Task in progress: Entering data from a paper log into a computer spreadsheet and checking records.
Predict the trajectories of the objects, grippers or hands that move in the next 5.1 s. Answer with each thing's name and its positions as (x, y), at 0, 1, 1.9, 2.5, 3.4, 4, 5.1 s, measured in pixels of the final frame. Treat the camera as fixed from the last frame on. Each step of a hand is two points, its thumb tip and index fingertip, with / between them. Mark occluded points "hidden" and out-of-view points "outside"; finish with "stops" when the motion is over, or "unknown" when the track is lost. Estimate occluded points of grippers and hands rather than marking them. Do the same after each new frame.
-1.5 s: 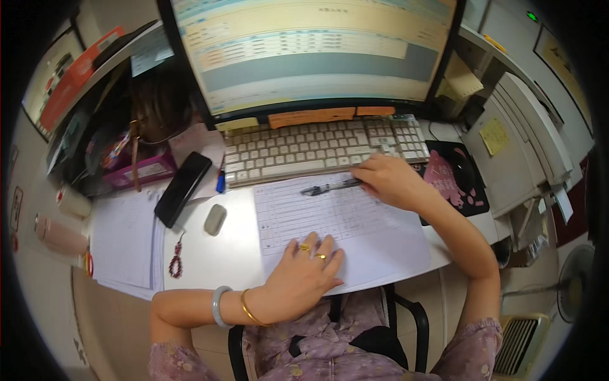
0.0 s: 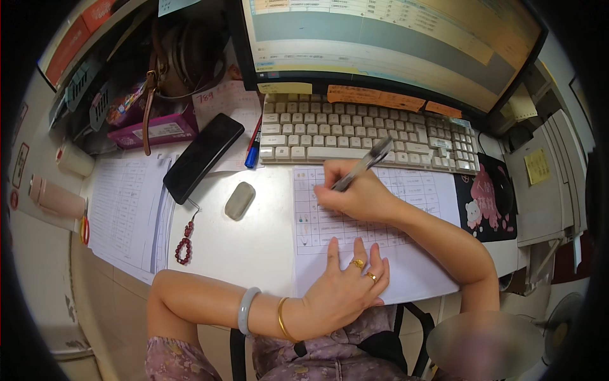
black and clear pen: (358, 170) (383, 194) stops
black computer mouse: (505, 194) (501, 182) (493, 164) (507, 190) stops
left hand: (375, 301)/(380, 262) (342, 303)/(377, 258) (355, 314)/(382, 260) (361, 303)/(370, 256) unknown
right hand: (313, 197)/(332, 196) (485, 184)/(497, 167) (485, 154)/(484, 142) (468, 162)/(465, 154) (478, 162)/(473, 158) (474, 158)/(471, 150) (466, 162)/(465, 149)

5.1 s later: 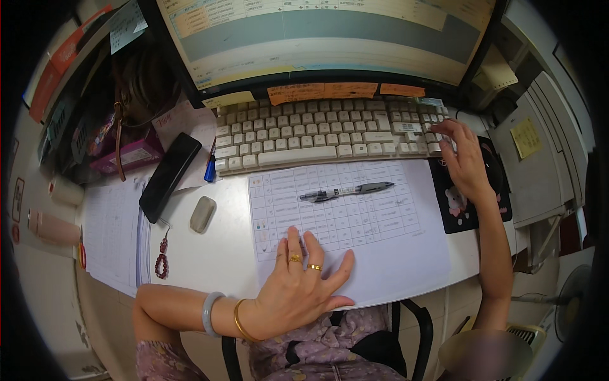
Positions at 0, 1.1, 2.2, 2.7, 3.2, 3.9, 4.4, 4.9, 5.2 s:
right hand: (443, 143)/(441, 130) (447, 150)/(446, 139) (480, 168)/(483, 152) (481, 168)/(483, 152) (481, 165)/(487, 145) (296, 156)/(277, 140) (358, 128)/(346, 112) (446, 130)/(445, 116) (450, 143)/(450, 137)

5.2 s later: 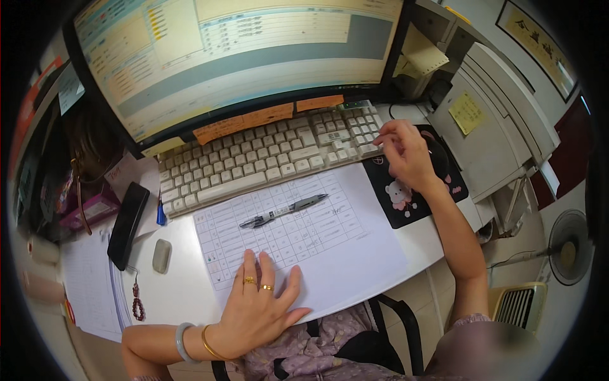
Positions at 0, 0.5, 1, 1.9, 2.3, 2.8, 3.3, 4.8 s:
left hand: (301, 312)/(290, 273) (302, 310)/(292, 272) (303, 310)/(294, 270) (308, 305)/(296, 266) (308, 305)/(297, 267) (306, 306)/(296, 268) (305, 307)/(296, 267) (293, 301)/(296, 284)
right hand: (383, 139)/(383, 132) (377, 129)/(376, 117) (388, 134)/(388, 129) (422, 155)/(423, 137) stops

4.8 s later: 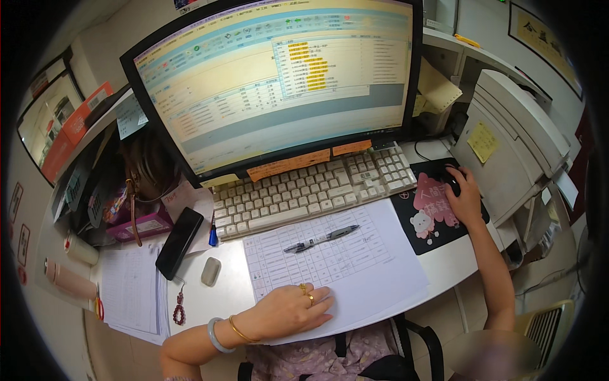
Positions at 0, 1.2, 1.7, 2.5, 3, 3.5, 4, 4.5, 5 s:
left hand: (323, 318)/(327, 302) (323, 318)/(328, 303) (320, 307)/(323, 292) (277, 241)/(261, 216) (318, 297)/(323, 262) (328, 319)/(336, 285) (328, 329)/(335, 296) stops

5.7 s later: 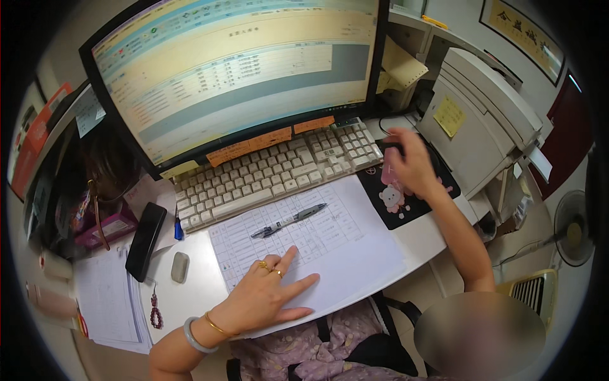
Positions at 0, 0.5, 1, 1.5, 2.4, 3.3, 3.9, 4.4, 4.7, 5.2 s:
black and clear pen: (290, 221) (290, 221) (290, 221) (290, 221) (259, 222) (274, 213) (293, 212) stops
black computer mouse: (393, 149) (418, 156) stops
right hand: (391, 152)/(387, 134) (415, 164)/(414, 145) (415, 164)/(414, 146) (380, 177)/(372, 167) (234, 259)/(250, 249) (284, 229)/(297, 211) (383, 153)/(374, 143) (378, 151)/(372, 147) (379, 143)/(373, 138) (373, 146)/(366, 142)

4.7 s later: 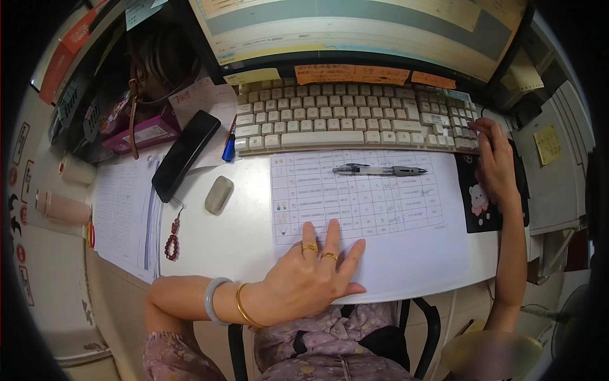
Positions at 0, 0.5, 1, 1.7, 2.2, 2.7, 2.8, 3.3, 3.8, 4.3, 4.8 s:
black computer mouse: (516, 171) (516, 171) (516, 171) (516, 171) (516, 171) (507, 149) (509, 156) (510, 165) (508, 166) (510, 165) (519, 177)
right hand: (484, 134)/(478, 126) (478, 135)/(471, 126) (479, 136)/(473, 126) (477, 139)/(473, 126) (472, 147)/(468, 136) (495, 141)/(499, 126) (501, 156)/(506, 139) (502, 168)/(506, 152) (502, 168)/(506, 152) (501, 167)/(506, 148) (388, 135)/(374, 118)

